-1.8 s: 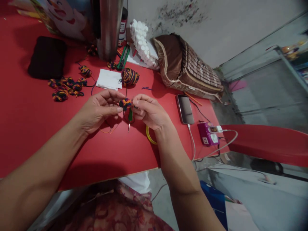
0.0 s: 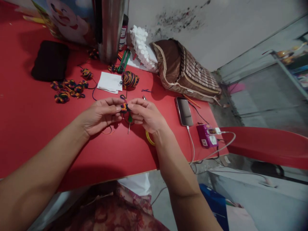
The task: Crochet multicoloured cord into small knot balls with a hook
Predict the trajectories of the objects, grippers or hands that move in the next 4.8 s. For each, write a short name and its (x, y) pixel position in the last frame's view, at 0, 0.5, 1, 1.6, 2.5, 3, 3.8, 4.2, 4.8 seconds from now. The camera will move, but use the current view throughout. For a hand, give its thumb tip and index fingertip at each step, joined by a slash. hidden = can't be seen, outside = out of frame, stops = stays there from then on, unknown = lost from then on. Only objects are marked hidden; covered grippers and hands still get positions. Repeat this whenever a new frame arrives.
left hand: (124, 111)/(123, 103) (127, 108)/(126, 103) (123, 107)/(119, 101) (124, 102)/(124, 100) (122, 109)/(121, 99) (121, 109)/(122, 102) (119, 106)/(120, 98) (120, 103)/(120, 97) (123, 106)/(121, 97)
right hand: (125, 104)/(130, 107) (126, 102)/(129, 107) (123, 109)/(128, 108) (127, 112)/(131, 110) (123, 113)/(129, 112) (125, 105)/(133, 111) (124, 111)/(129, 111) (125, 111)/(129, 108) (123, 104)/(130, 107)

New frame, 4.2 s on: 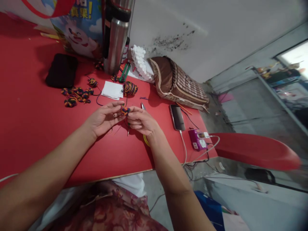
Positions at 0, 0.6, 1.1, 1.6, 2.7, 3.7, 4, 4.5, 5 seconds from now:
left hand: (122, 108)/(122, 103) (125, 111)/(123, 103) (124, 113)/(123, 99) (127, 116)/(126, 103) (123, 111)/(123, 100) (123, 116)/(125, 108) (124, 108)/(126, 111) (123, 102)/(127, 114) (137, 136)/(131, 138)
right hand: (127, 115)/(129, 112) (125, 109)/(130, 112) (124, 112)/(129, 111) (125, 115)/(130, 113) (124, 110)/(130, 112) (130, 105)/(133, 107) (131, 102)/(136, 107) (130, 104)/(134, 106) (121, 100)/(127, 103)

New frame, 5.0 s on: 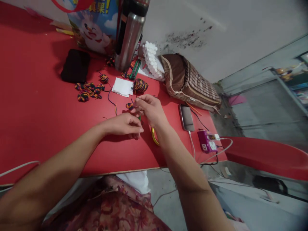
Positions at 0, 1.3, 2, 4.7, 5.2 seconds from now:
small multicoloured crocheted knot piece: (130, 107) (101, 91) stops
left hand: (147, 133)/(140, 135) (139, 128)/(138, 133) (143, 129)/(126, 130) (121, 91)/(124, 102) (122, 91)/(125, 103)
right hand: (132, 97)/(138, 100) (118, 105)/(106, 102) (123, 91)/(120, 89) unknown

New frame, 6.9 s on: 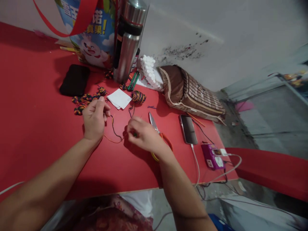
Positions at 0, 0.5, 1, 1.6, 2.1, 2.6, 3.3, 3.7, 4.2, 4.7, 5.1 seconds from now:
large multicoloured ball of cord: (138, 97) (138, 97) (138, 97) (138, 97) (149, 91) (147, 94) stops
green-handled crochet hook: (136, 135) (136, 131) (144, 138) (134, 132) stops
left hand: (104, 95)/(109, 109) (132, 131)/(129, 130) (126, 113)/(122, 115) (65, 87)/(66, 82) (85, 83)/(77, 81) (90, 86)/(84, 84) (95, 91)/(93, 90) (93, 88)/(89, 89) (86, 83)/(77, 83) (87, 85)/(79, 83) (93, 88)/(87, 87)
right hand: (130, 132)/(129, 134) (139, 122)/(142, 125) (140, 123)/(142, 126) (142, 113)/(147, 99) (144, 97)/(145, 85) (131, 105)/(131, 104) (135, 96)/(133, 95) (120, 139)/(120, 137) (117, 130)/(117, 126) (117, 120)/(116, 120) (114, 128)/(109, 129)

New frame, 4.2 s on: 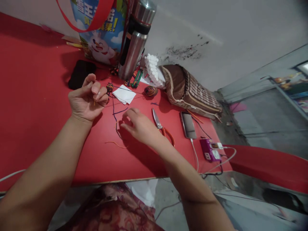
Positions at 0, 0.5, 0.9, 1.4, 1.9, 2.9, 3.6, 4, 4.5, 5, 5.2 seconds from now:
small multicoloured ball of cord: (110, 87) (110, 87) (110, 87) (114, 94) (117, 97) (122, 102) (124, 77) (119, 86) stops
left hand: (98, 77)/(93, 76) (98, 80)/(94, 76) (104, 82)/(100, 81) (103, 84)/(100, 82) (134, 112)/(137, 103) unknown
right hand: (124, 124)/(123, 120) (124, 115)/(123, 115) (120, 122)/(116, 123) (146, 117)/(150, 118) (149, 120)/(152, 120) (133, 117)/(134, 111) (122, 81)/(124, 78) (129, 109)/(125, 100) (127, 114)/(124, 116) (119, 126)/(115, 126) (120, 127)/(114, 126)

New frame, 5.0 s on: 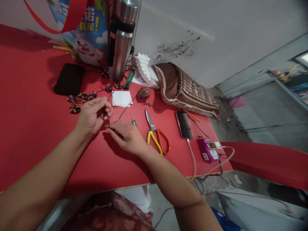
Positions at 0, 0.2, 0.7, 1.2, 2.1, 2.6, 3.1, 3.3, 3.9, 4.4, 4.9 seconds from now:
large multicoloured ball of cord: (143, 94) (142, 94) (131, 91) (137, 100) (144, 108) (141, 97) (118, 108) (115, 107) (126, 106) (137, 99) (147, 94)
left hand: (108, 96)/(103, 107) (82, 82)/(81, 96) (112, 101)/(115, 98) (82, 131)/(79, 129) unknown
right hand: (107, 130)/(104, 130) (108, 132)/(103, 131) (108, 128)/(104, 127) (162, 156)/(161, 151) (160, 112)/(156, 99) (135, 103)/(137, 90) (115, 118)/(119, 103) (122, 110)/(122, 98) (126, 104)/(127, 98) (141, 94)/(138, 94) (153, 91)/(148, 92)

